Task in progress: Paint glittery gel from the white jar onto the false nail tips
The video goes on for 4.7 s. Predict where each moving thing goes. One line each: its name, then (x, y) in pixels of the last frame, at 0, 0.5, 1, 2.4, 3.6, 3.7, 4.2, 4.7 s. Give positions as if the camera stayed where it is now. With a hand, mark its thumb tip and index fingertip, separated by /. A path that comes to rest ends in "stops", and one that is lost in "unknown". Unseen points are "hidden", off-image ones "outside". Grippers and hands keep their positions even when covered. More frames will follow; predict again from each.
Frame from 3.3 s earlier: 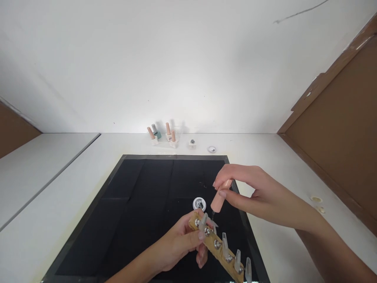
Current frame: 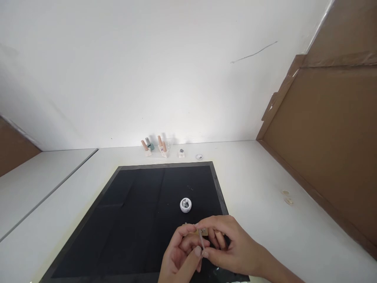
pink-handled polish brush: (213, 237) (212, 233) hidden hidden (205, 206) (204, 208) (198, 217) (200, 214)
gold nail tip stand: (205, 232) (205, 232) (205, 232) (201, 226) stops
clear false nail tip: (201, 240) (201, 234) (199, 227) (193, 224) stops
left hand: (202, 243)/(196, 229) (195, 241)/(193, 232) (171, 238)/(170, 231) (189, 229)/(191, 217) (191, 228)/(192, 218) stops
right hand: (203, 254)/(192, 231) (207, 248)/(196, 235) (205, 233)/(196, 226) (199, 224)/(200, 223) (205, 206)/(206, 212) (204, 206)/(206, 213) (201, 215)/(201, 221) (203, 212)/(203, 219)

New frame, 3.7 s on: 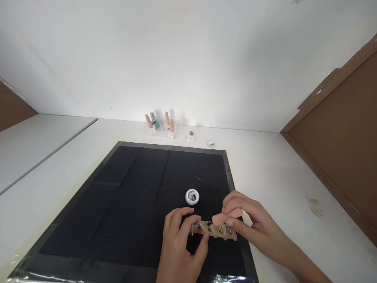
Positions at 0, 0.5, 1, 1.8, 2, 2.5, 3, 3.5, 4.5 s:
pink-handled polish brush: (224, 217) (213, 226) (217, 223) (219, 219) (215, 224) (214, 224) (210, 226) stops
gold nail tip stand: (214, 230) (212, 228) (211, 227) (210, 227) stops
right hand: (225, 216)/(226, 225) (218, 225)/(218, 234) (220, 221)/(221, 231) (222, 221)/(222, 229) (220, 225)/(218, 232) (218, 227)/(217, 234) (214, 228)/(212, 238) (213, 226)/(211, 236) (215, 224)/(213, 236)

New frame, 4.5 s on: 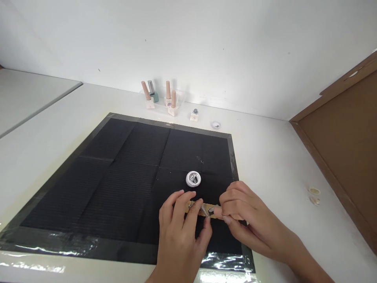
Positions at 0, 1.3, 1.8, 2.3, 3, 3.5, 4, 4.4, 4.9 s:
pink-handled polish brush: (220, 212) (216, 204) (217, 204) (214, 202) (209, 210) (205, 216) (213, 215) (215, 210) (218, 214)
right hand: (225, 213)/(223, 227) (221, 205)/(218, 213) (222, 205)/(218, 213) (222, 204)/(215, 209) (219, 214)/(211, 219) (213, 220)/(204, 227) (217, 213)/(211, 221) (221, 209)/(217, 219) (222, 211)/(219, 222)

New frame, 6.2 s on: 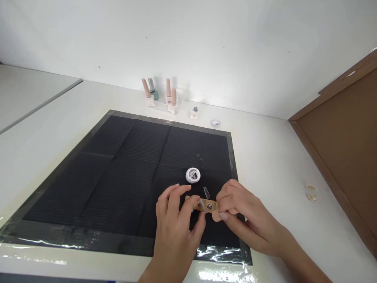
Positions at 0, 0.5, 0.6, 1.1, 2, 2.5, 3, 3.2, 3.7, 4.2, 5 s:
pink-handled polish brush: (220, 215) (223, 197) (221, 196) (217, 194) (234, 179) (263, 178) (276, 181) (277, 182) (288, 230) (290, 255) (291, 252)
clear false nail tip: (207, 192) (207, 192) (207, 192) (207, 192) (207, 192) (207, 192) (209, 193) (213, 187) (225, 192) (231, 210) (234, 214)
left hand: (195, 207)/(200, 199) (193, 208)/(201, 194) (191, 209)/(201, 192) (189, 211)/(200, 193) (197, 211)/(205, 194) (221, 183)/(222, 190) (217, 194)/(219, 198) (221, 188)/(219, 194) (234, 203)/(241, 211) (243, 220)/(241, 228) (246, 230)/(244, 231)
right hand: (223, 211)/(221, 222) (229, 198)/(226, 202) (226, 197)/(223, 200) (222, 195)/(219, 198) (239, 180)/(237, 181) (266, 177)/(263, 181) (278, 179)/(277, 185) (279, 178)/(280, 185) (268, 214)/(259, 211) (264, 245)/(248, 227) (263, 249)/(258, 232)

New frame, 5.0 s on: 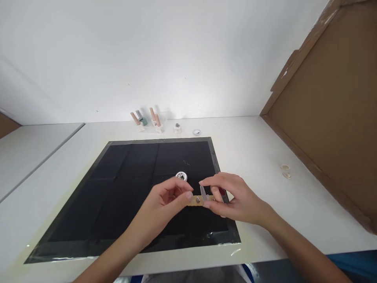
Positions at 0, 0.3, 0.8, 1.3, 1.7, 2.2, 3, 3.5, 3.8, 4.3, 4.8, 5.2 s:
pink-handled polish brush: (218, 197) (213, 196) (207, 171) (191, 158) (179, 163) (176, 166) (181, 165) (188, 158) (195, 155) (211, 174) (222, 189) (219, 188)
clear false nail tip: (203, 194) (198, 190) (176, 171) (162, 173) (162, 177) (164, 178) (163, 176) (165, 178) (170, 182) (196, 197) (201, 195) (200, 194)
left hand: (192, 191)/(193, 194) (194, 194)/(195, 184) (170, 170)/(174, 164) (153, 169)/(161, 164) (156, 171)/(163, 168) (158, 173)/(164, 169) (157, 173)/(163, 168) (162, 175)/(166, 170) (168, 184)/(172, 175) (193, 201)/(198, 187) (198, 197)/(200, 186) (193, 194)/(196, 185)
right hand: (205, 201)/(198, 190) (196, 199)/(193, 186) (191, 172)/(191, 163) (186, 151)/(188, 151) (182, 163)/(176, 158) (180, 165)/(174, 164) (183, 164)/(180, 166) (190, 155)/(189, 154) (196, 149)/(194, 148) (198, 168)/(199, 177) (201, 184)/(200, 189) (195, 185)/(202, 190)

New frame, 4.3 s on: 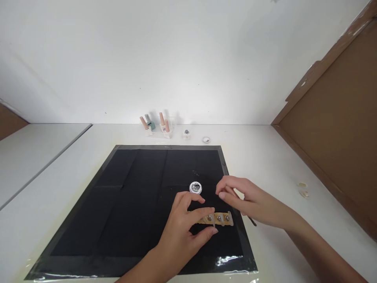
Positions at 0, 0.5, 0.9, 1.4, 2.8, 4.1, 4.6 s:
pink-handled polish brush: (237, 200) (250, 219) (246, 217) (234, 210) (238, 212) (232, 194) (228, 188)
clear false nail tip: (214, 219) (222, 219) (220, 217) (214, 217) hidden hidden (213, 216)
left hand: (214, 227)/(218, 211) (218, 223)/(222, 211) (212, 218)/(217, 210) (204, 220)/(207, 213) (210, 214)/(210, 212) (211, 218)/(210, 212) (208, 222)/(206, 205)
right hand: (221, 192)/(222, 201) (224, 210)/(223, 215) (218, 211)/(225, 216) (213, 214)/(218, 218) (216, 214)/(218, 213) (214, 190)/(221, 197) (229, 183)/(224, 172)

